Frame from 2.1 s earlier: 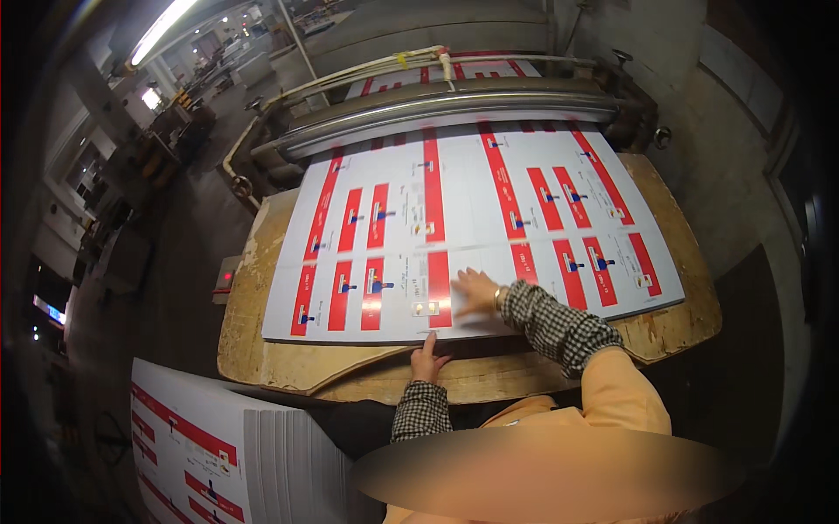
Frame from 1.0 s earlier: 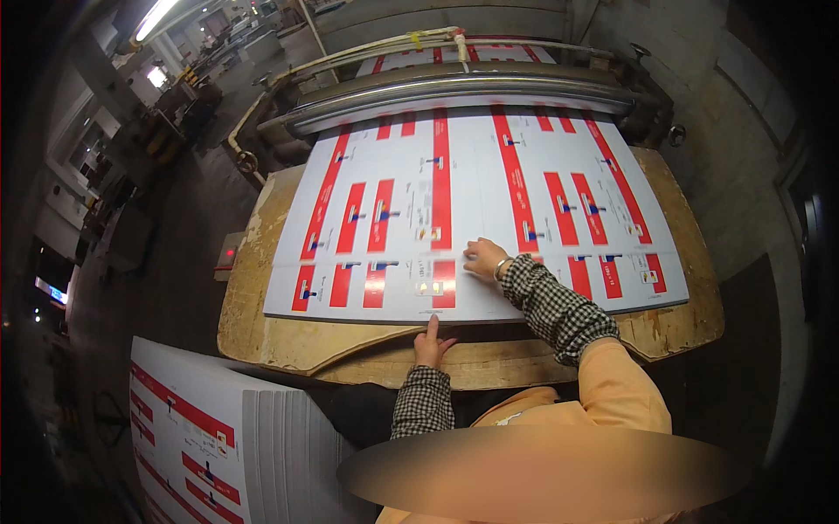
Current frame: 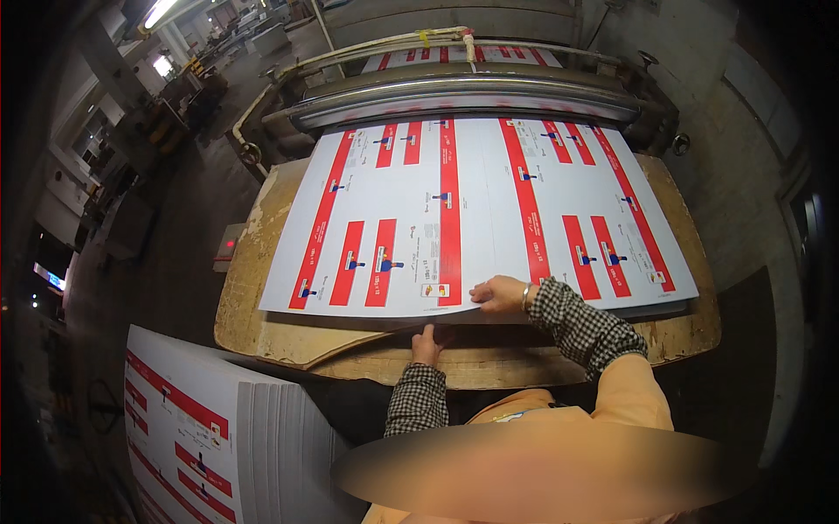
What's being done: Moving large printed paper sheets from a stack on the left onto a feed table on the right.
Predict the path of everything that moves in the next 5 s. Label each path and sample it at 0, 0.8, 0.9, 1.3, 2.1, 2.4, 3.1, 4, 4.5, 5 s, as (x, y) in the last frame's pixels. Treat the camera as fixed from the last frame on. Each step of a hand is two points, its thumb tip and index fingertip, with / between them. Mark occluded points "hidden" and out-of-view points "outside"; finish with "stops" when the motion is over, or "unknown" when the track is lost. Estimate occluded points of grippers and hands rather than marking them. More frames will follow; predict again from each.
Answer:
red and white printed sheet: (485, 200) (473, 115) hidden hidden hidden hidden hidden hidden hidden hidden
red and white printed sheet: hidden hidden hidden hidden (478, 186) (478, 191) (457, 131) hidden hidden hidden
red and white printed sheet: hidden hidden hidden hidden hidden hidden (481, 209) (476, 183) (460, 129) hidden
red and white printed sheet: hidden hidden hidden hidden hidden hidden hidden (486, 288) (480, 198) (480, 190)
left hand: (430, 322)/(441, 328) (443, 324)/(445, 324) (441, 322)/(446, 323) (443, 316)/(440, 322) (360, 379)/(336, 368) (385, 438)/(346, 419) (390, 436)/(351, 417) (387, 437)/(347, 421) (360, 421)/(318, 407) (328, 378)/(299, 351)
right hand: (482, 305)/(476, 298) (480, 279)/(471, 277) (485, 279)/(475, 271) (483, 298)/(478, 293) (491, 279)/(486, 280) (492, 310)/(482, 300) (498, 319)/(475, 279) (481, 267)/(477, 252) (501, 288)/(488, 284) (503, 310)/(490, 300)

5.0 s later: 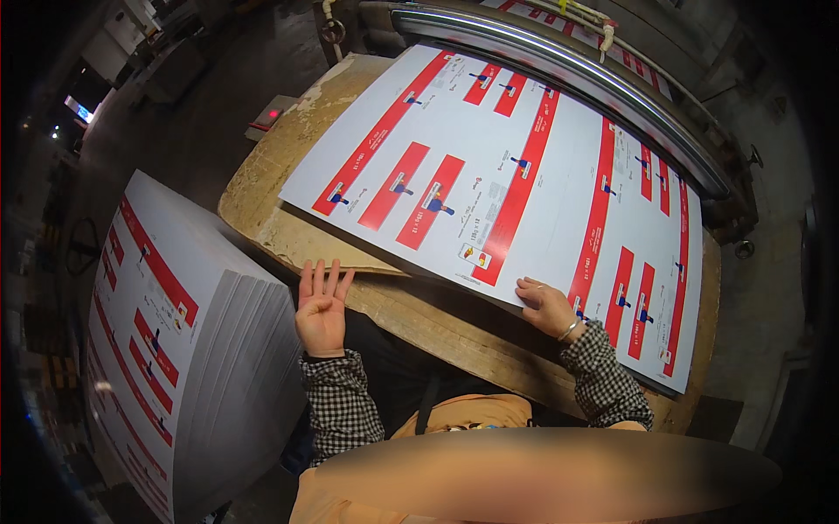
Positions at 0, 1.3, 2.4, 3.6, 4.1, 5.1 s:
red and white printed sheet: hidden (561, 194) (574, 139) hidden hidden hidden
red and white printed sheet: hidden hidden hidden (548, 219) (560, 183) (591, 102)
left hand: (326, 298)/(305, 256) (331, 288)/(332, 284) (320, 270)/(328, 282) stops
right hand: (529, 306)/(521, 288) (514, 302)/(517, 294) (505, 305)/(512, 268) (508, 311)/(514, 265) (525, 291)/(521, 279) (537, 278)/(534, 270)

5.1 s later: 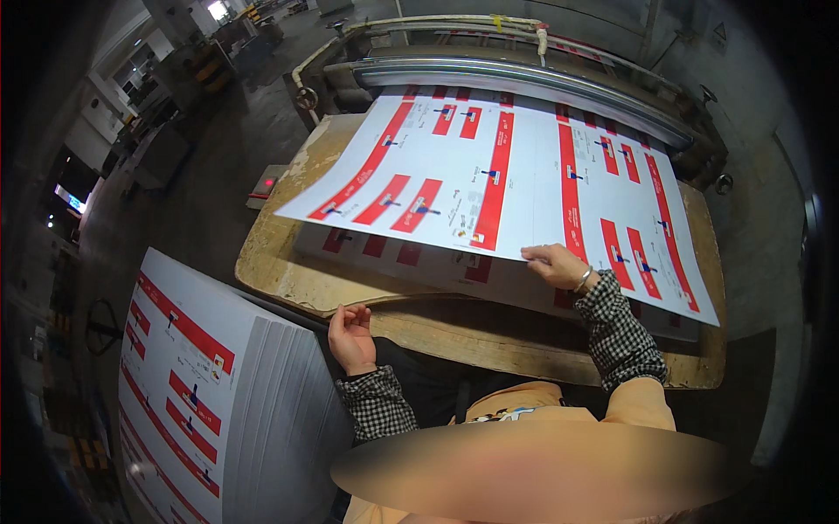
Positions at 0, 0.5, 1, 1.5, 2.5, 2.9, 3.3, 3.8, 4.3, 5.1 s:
red and white printed sheet: (531, 177) (533, 174) (534, 122) hidden hidden hidden hidden hidden hidden hidden
red and white printed sheet: hidden (505, 290) (505, 290) (531, 188) hidden hidden hidden hidden hidden hidden
red and white printed sheet: hidden hidden hidden hidden (535, 190) (537, 159) (537, 159) hidden hidden hidden
red and white printed sheet: hidden hidden hidden hidden hidden (525, 240) (528, 183) (529, 180) (529, 128) hidden
left hand: (337, 308)/(347, 314) (336, 306)/(348, 314) (342, 312)/(320, 301) (309, 316)/(315, 309) (315, 310)/(330, 298) (325, 309)/(325, 299) (346, 320)/(324, 303) (349, 323)/(345, 317) (332, 312)/(328, 301) (329, 313)/(320, 299)
right hand: (532, 269)/(528, 263) (525, 275)/(526, 265) (520, 307)/(516, 263) (524, 302)/(523, 277) (536, 292)/(535, 287) (514, 284)/(519, 256) (538, 268)/(530, 257) (534, 291)/(528, 275) (522, 305)/(515, 259) (521, 301)/(523, 267)

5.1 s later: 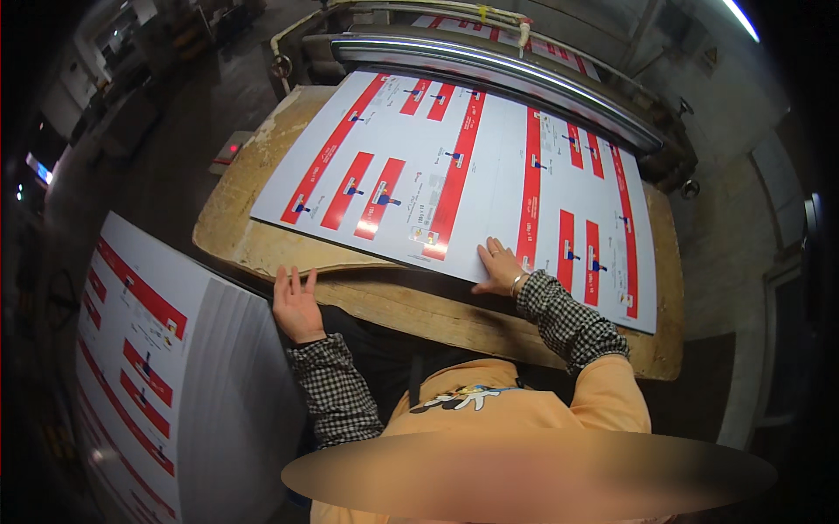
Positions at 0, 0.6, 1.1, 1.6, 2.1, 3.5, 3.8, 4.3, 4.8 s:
red and white printed sheet: (494, 170) (504, 170) (503, 137) (503, 137) hidden hidden hidden hidden hidden
red and white printed sheet: hidden hidden (469, 236) (501, 160) (500, 164) hidden hidden hidden hidden
red and white printed sheet: hidden hidden hidden hidden (453, 268) (500, 168) (501, 165) (510, 111) hidden
red and white printed sheet: hidden hidden hidden hidden hidden hidden (460, 274) (500, 192) (503, 173)
left hand: (286, 279)/(278, 266) (304, 290)/(266, 277) (304, 291)/(266, 279) (308, 292)/(270, 278) (307, 292)/(270, 279) (306, 290)/(273, 274) stops
right hand: (479, 280)/(483, 247) (498, 254)/(495, 254) (471, 244)/(478, 223) (489, 237)/(488, 236) (479, 260)/(481, 254) (487, 259)/(486, 256) (483, 260)/(482, 258) (480, 280)/(478, 263) (483, 269)/(483, 265)

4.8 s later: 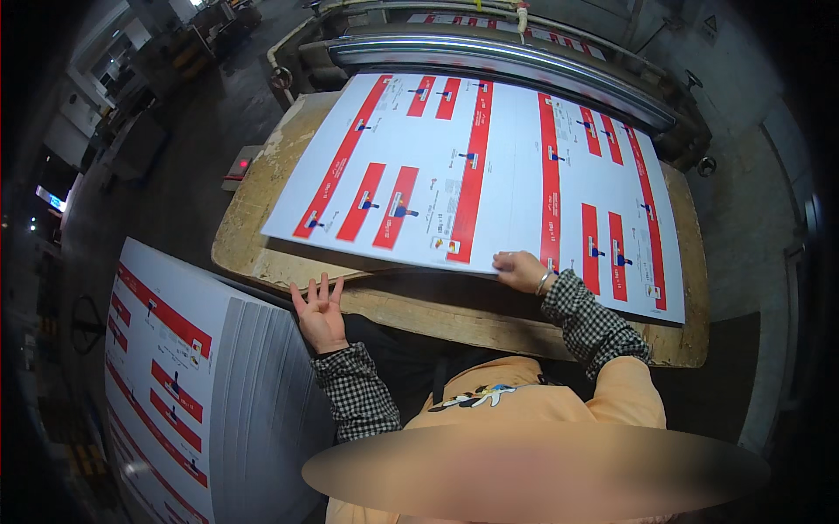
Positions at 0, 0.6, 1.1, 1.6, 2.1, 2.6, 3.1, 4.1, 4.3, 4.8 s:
red and white printed sheet: (511, 168) (513, 112) hidden hidden hidden hidden hidden hidden hidden hidden
red and white printed sheet: hidden (504, 199) (504, 158) (510, 138) (510, 91) hidden hidden hidden hidden hidden
red and white printed sheet: hidden hidden hidden (485, 251) (509, 167) (506, 165) (501, 153) (506, 86) hidden hidden
red and white printed sheet: hidden hidden hidden hidden hidden hidden hidden (505, 157) (507, 161) (512, 131)
left hand: (325, 300)/(291, 282) (326, 300)/(297, 277) (321, 300)/(318, 300) unknown
right hand: (500, 266)/(500, 262) (491, 279)/(488, 243) (505, 249)/(500, 240) (495, 232)/(500, 224) (493, 269)/(494, 261) (490, 270)/(494, 264) (501, 247)/(497, 245) (498, 233)/(493, 230) (491, 264)/(491, 257) (482, 270)/(480, 228)

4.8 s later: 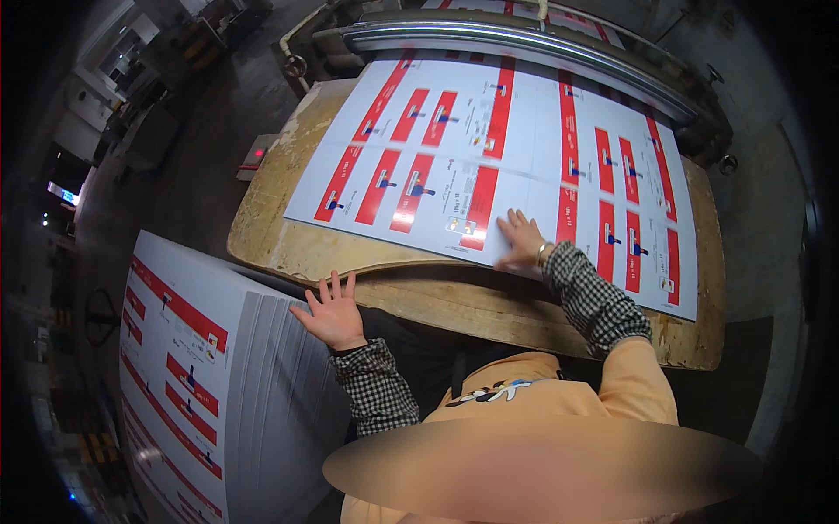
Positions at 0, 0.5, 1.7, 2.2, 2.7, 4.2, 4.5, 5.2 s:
red and white printed sheet: (524, 203) (524, 203) (532, 124) (530, 74) hidden hidden hidden hidden
red and white printed sheet: hidden hidden (507, 242) (529, 156) (531, 152) hidden hidden hidden
red and white printed sheet: hidden hidden hidden hidden hidden (532, 148) (533, 125) hidden
red and white printed sheet: hidden hidden hidden hidden hidden hidden (511, 243) (528, 156)
right hand: (503, 262)/(502, 219) (515, 268)/(504, 232) (512, 219)/(517, 213) (515, 266)/(515, 247) (517, 253)/(522, 254) (509, 266)/(503, 250) (508, 218)/(512, 200) (514, 273)/(509, 229)

